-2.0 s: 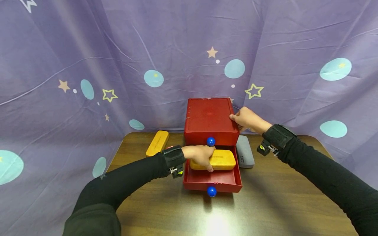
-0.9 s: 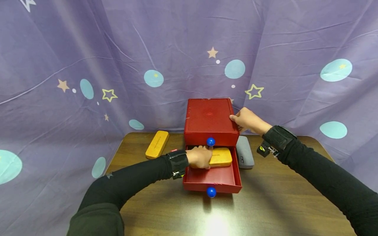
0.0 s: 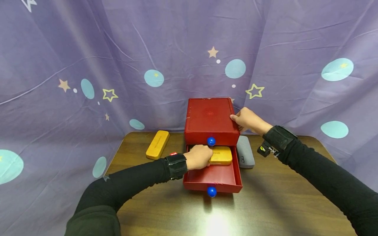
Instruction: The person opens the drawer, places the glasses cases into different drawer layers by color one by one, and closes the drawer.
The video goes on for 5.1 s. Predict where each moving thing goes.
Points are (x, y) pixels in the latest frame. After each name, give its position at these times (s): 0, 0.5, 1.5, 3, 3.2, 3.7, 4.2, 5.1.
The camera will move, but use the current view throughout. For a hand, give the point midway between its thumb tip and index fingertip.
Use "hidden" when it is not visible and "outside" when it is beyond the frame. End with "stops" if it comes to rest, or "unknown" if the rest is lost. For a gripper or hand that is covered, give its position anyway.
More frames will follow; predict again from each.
left hand: (211, 163) (212, 160) (209, 158) (185, 131) (178, 125) (169, 123) (167, 129) (166, 139)

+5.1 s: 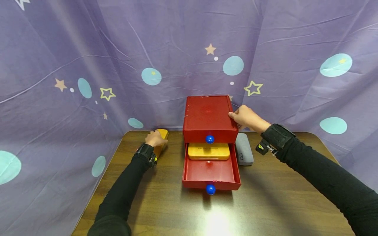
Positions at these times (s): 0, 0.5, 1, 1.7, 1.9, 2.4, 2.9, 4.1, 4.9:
yellow glasses case: (158, 143) (158, 142) (158, 142) (158, 142) (158, 142) (157, 141) (158, 138) (162, 123) (177, 116)
left hand: (165, 137) (163, 141) (162, 143) (161, 145) (162, 145) (161, 144) (163, 140) (168, 123) (185, 116)

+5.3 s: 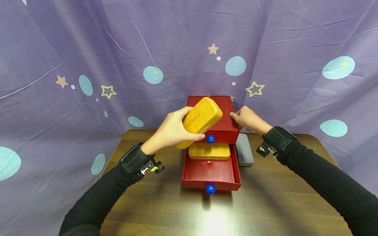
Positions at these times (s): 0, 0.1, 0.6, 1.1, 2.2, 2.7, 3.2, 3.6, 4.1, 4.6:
yellow glasses case: (198, 122) (202, 124) (215, 137) (217, 148) (212, 160) (211, 165) (210, 168) stops
left hand: (205, 125) (208, 127) (221, 141) (223, 153) (216, 167) (214, 172) (213, 173) (214, 175) stops

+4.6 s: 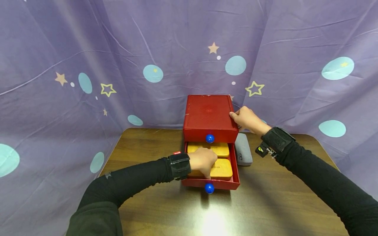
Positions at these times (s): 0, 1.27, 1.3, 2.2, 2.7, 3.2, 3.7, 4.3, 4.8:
left hand: (213, 175) (212, 174) (212, 174) (228, 180) (232, 192) (222, 202) (217, 200) (216, 198) (218, 191)

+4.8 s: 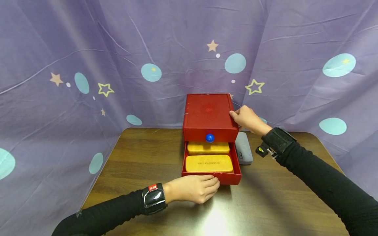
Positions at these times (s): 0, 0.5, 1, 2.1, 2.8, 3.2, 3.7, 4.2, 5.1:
red drawer with blue knob: (211, 168) (211, 165) (210, 160) (209, 152) (210, 149) stops
left hand: (218, 191) (218, 183) (218, 176) (217, 161) (216, 157) (216, 155) (216, 155) (215, 155) (219, 168)

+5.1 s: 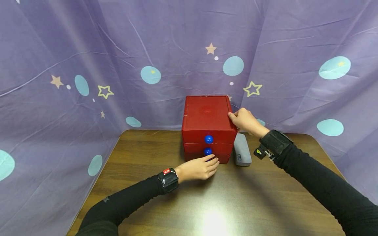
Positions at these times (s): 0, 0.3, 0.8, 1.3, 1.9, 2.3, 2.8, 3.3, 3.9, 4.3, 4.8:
red drawer with blue knob: (208, 159) (208, 159) (208, 159) (208, 159) (208, 158) (208, 158) (207, 160) (207, 164) (207, 167) (207, 171) (206, 174)
left hand: (218, 169) (216, 173) (213, 170) (213, 167) (212, 165) (212, 166) (213, 170) (212, 178) (212, 186) (213, 193) (212, 201)

